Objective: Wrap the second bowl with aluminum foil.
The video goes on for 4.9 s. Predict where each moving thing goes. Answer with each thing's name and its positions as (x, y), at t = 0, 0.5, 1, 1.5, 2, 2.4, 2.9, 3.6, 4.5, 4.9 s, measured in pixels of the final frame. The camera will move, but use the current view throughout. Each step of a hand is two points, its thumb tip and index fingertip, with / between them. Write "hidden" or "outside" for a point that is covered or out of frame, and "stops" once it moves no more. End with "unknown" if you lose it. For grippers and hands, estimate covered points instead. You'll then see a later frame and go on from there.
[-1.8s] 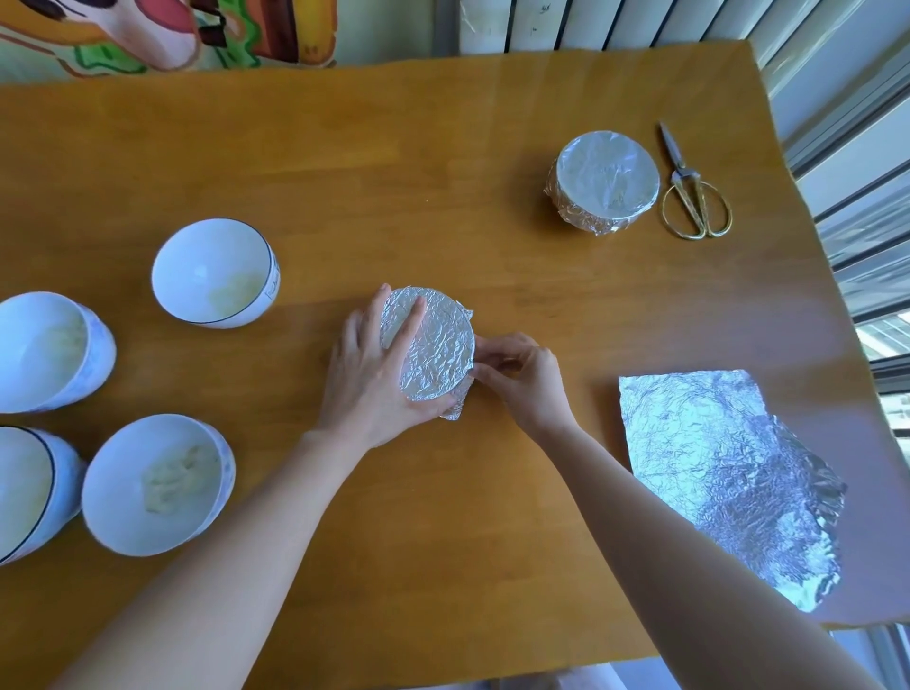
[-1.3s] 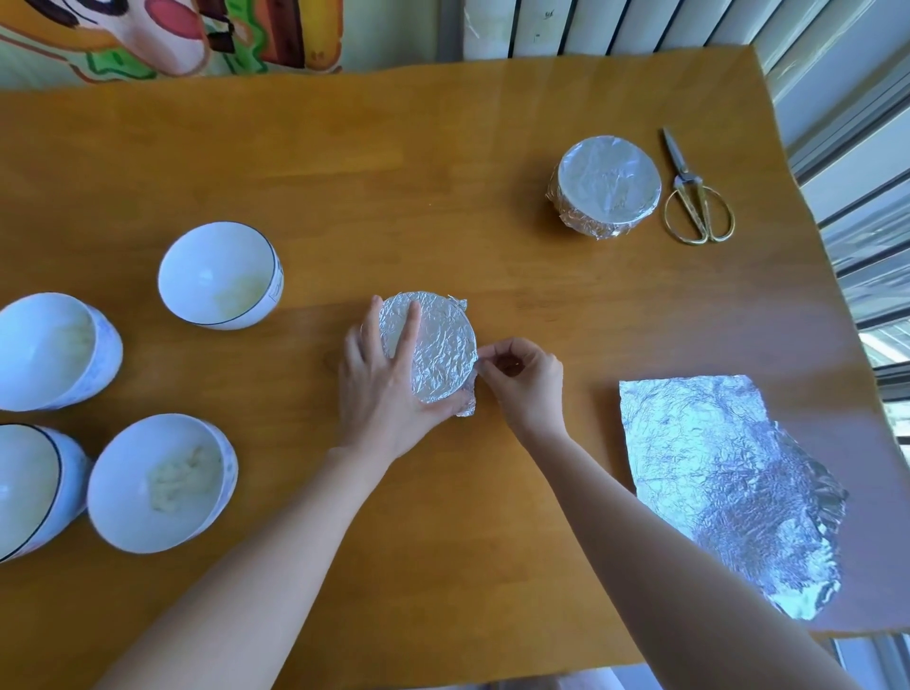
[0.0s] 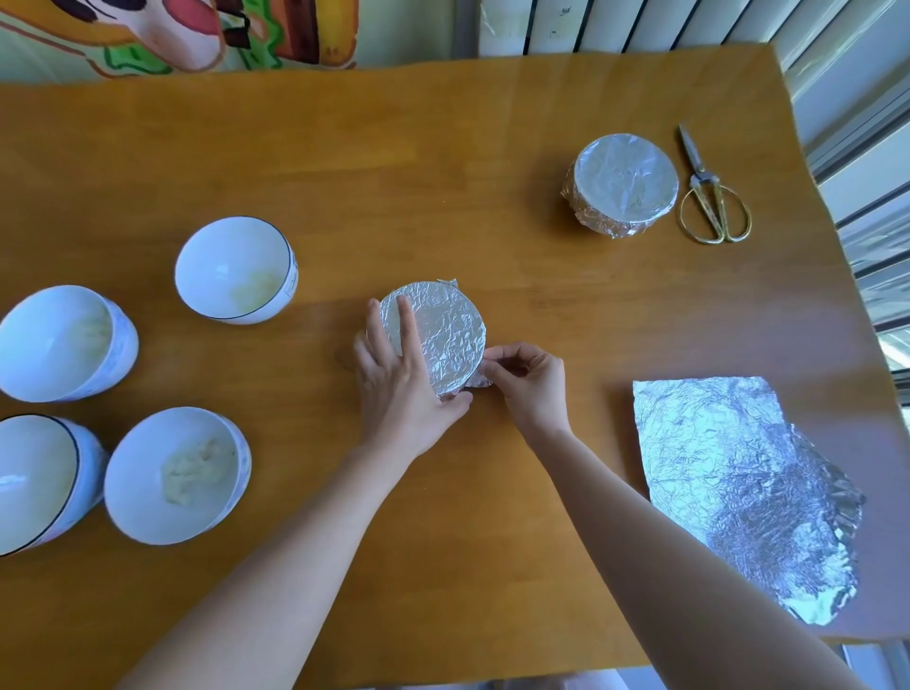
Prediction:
foil-covered bowl: (431, 340) (427, 336) (425, 336) (423, 334) (424, 330) (416, 326) (417, 317) (412, 322) (405, 340) (402, 341)
left hand: (469, 394)/(398, 299) (472, 402)/(378, 304) (457, 380)/(375, 319) (455, 379)/(373, 316) (455, 392)/(375, 328) (440, 369)/(383, 284) (457, 358)/(445, 276) (458, 355)/(430, 276) (414, 324)/(388, 288) (452, 362)/(383, 293)
right hand: (483, 367)/(484, 361) (471, 381)/(483, 357) (469, 379)/(475, 373) (470, 367)/(478, 359) (479, 361)/(472, 332) (460, 357)/(476, 322) (463, 346)/(472, 334) (465, 341)/(466, 331) (454, 365)/(459, 347) (456, 357)/(456, 350)

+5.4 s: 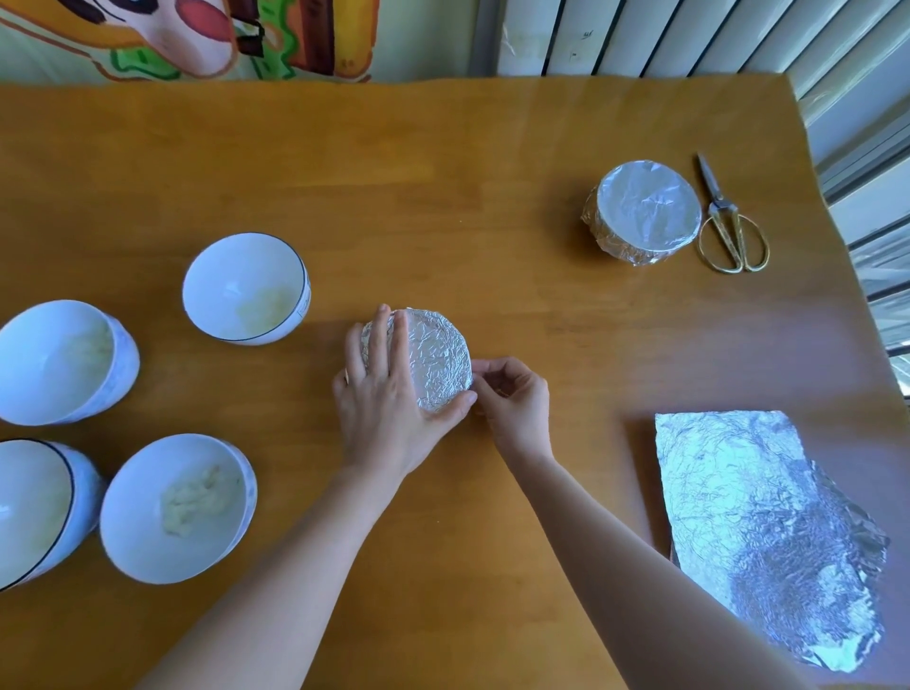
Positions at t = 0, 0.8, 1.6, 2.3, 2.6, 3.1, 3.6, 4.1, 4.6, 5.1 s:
foil-covered bowl: (419, 364) (419, 364) (412, 372) (405, 292) (396, 282) (449, 254) (416, 271) (374, 292) (406, 300) (408, 303)
left hand: (472, 389)/(400, 316) (457, 391)/(400, 311) (354, 344)/(376, 319) (457, 388)/(310, 227) (458, 391)/(265, 188) (376, 384)/(250, 256) (284, 238)/(340, 233) (280, 244)/(307, 248) (324, 229)/(364, 234) (348, 246)/(367, 255)
right hand: (471, 381)/(468, 372) (464, 335)/(448, 319) (464, 336)/(446, 321) (486, 239)/(446, 228) (490, 217)/(443, 204) (552, 192)/(505, 171) (537, 236)/(496, 193) (547, 220)/(543, 155) (508, 194)/(417, 225) (565, 195)/(468, 226)

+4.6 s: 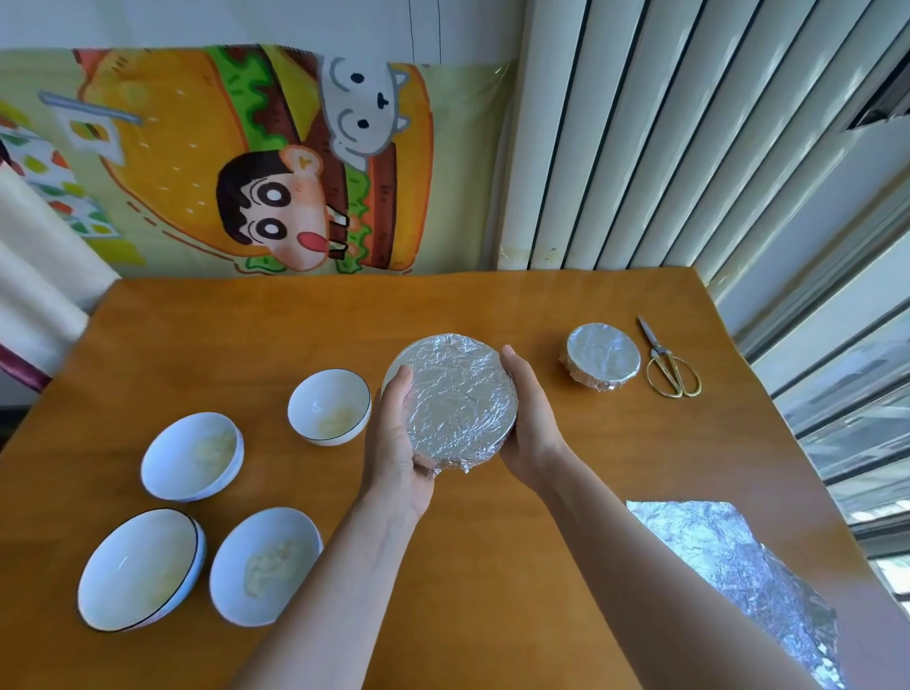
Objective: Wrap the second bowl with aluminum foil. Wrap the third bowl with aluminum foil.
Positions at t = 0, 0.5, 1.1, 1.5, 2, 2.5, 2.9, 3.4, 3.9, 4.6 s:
foil-covered bowl: (451, 400) (451, 402) (519, 400) (559, 365) (530, 368) (524, 356) (525, 356) (521, 364) (527, 356) (528, 356)
left hand: (417, 364)/(430, 367) (425, 372)/(431, 377) (462, 373)/(489, 384) (540, 369)/(527, 375) (509, 381)/(506, 377) (517, 366)/(491, 372) (486, 370)/(502, 375) (466, 369)/(466, 376) (486, 358)/(496, 371) (354, 479)/(372, 469)
right hand: (502, 348)/(456, 362) (530, 348)/(482, 363) (569, 374)/(539, 376) (606, 343)/(579, 348) (624, 385)/(619, 392) (585, 401)/(574, 400) (563, 380)/(552, 376) (559, 383)/(550, 382) (569, 383)/(555, 378) (426, 458)/(418, 464)

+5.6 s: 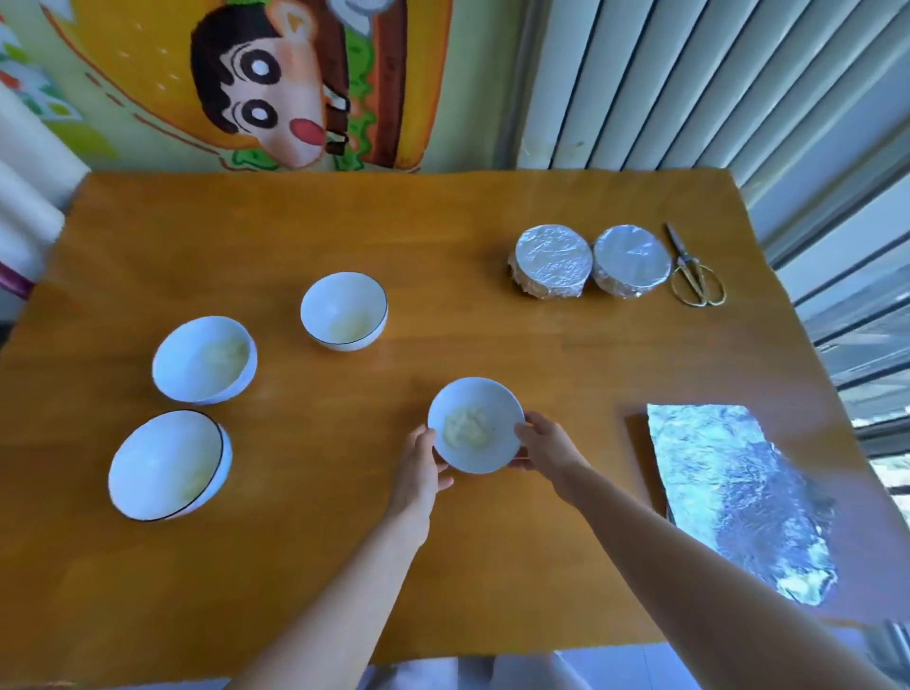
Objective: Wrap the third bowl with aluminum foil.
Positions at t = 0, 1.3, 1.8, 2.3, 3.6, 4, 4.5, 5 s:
white bowl with food pieces: (475, 424) (567, 443) hidden hidden hidden hidden hidden hidden
rectangular aluminum foil sheet: (722, 479) (673, 457) (516, 428) (497, 441) (484, 434) (494, 442) (495, 450) (490, 449)
left hand: (429, 425)/(434, 419) (718, 452)/(691, 464) (490, 433)/(491, 438) (448, 430)/(448, 435) (531, 486)/(477, 395) (521, 417)/(493, 376) (477, 375)/(481, 401) (500, 422)/(451, 383)
right hand: (516, 428)/(508, 418) (768, 470)/(792, 444) (612, 431)/(623, 452) (567, 432)/(575, 447) (507, 426)/(513, 379) (506, 427)/(512, 376) (494, 476)/(509, 380) (493, 478)/(509, 380)

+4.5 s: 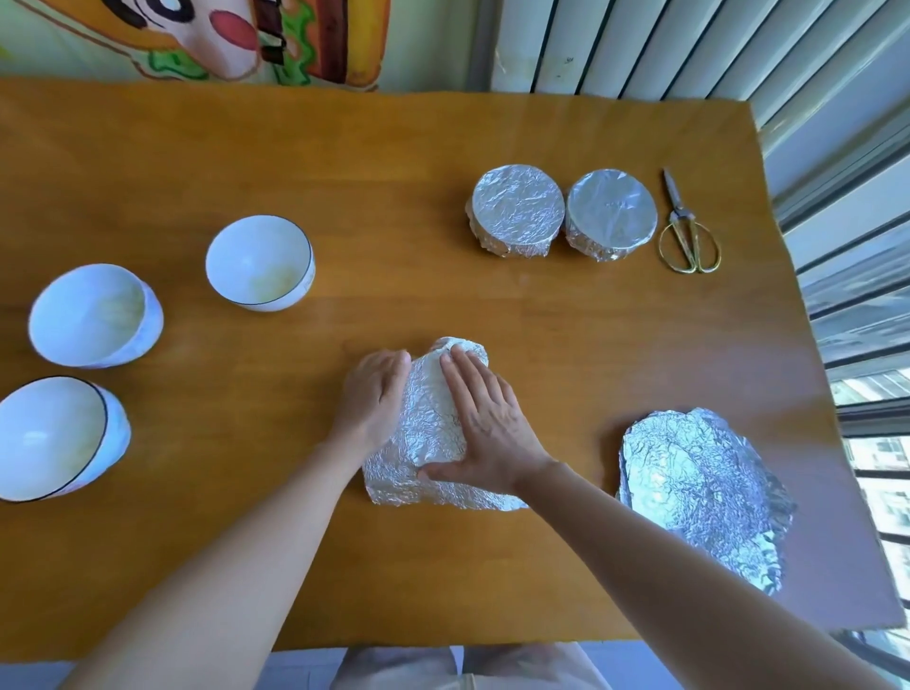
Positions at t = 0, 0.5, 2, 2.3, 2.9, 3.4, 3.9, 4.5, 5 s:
left hand: (404, 351)/(418, 377) (423, 409)/(381, 355) (459, 480)/(422, 358) (467, 476)/(424, 364) (457, 482)/(429, 358) (467, 471)/(437, 356) (449, 478)/(426, 350) (438, 486)/(391, 352) (398, 387)/(396, 355)
right hand: (415, 467)/(448, 356) (413, 470)/(448, 355) (450, 468)/(468, 353) (452, 471)/(468, 344) (462, 464)/(444, 343) (451, 460)/(456, 347) (449, 465)/(461, 340) (465, 463)/(485, 337) (490, 389)/(495, 350)

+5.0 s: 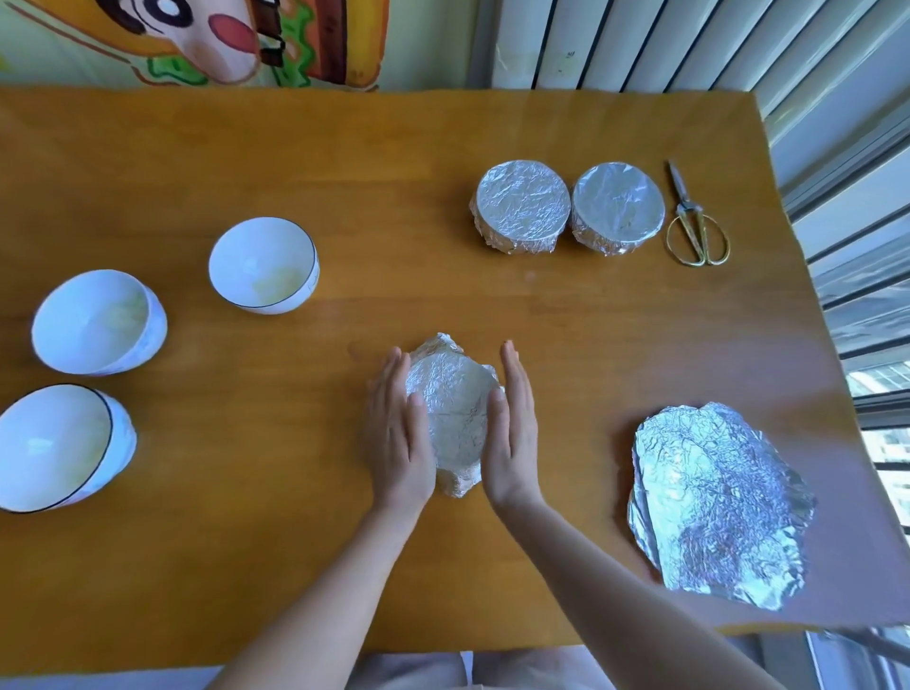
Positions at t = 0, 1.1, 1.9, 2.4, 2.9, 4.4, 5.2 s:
left hand: (407, 387)/(403, 355) (492, 459)/(429, 372) (492, 461)/(433, 369) (504, 455)/(484, 362) (500, 451)/(481, 366) (499, 429)/(479, 365) (499, 429)/(478, 365)
right hand: (501, 387)/(505, 348) (447, 347)/(428, 332) (446, 353)/(435, 354) (517, 384)/(505, 365) (506, 446)/(505, 432) (504, 431)/(497, 396) (506, 416)/(508, 419)

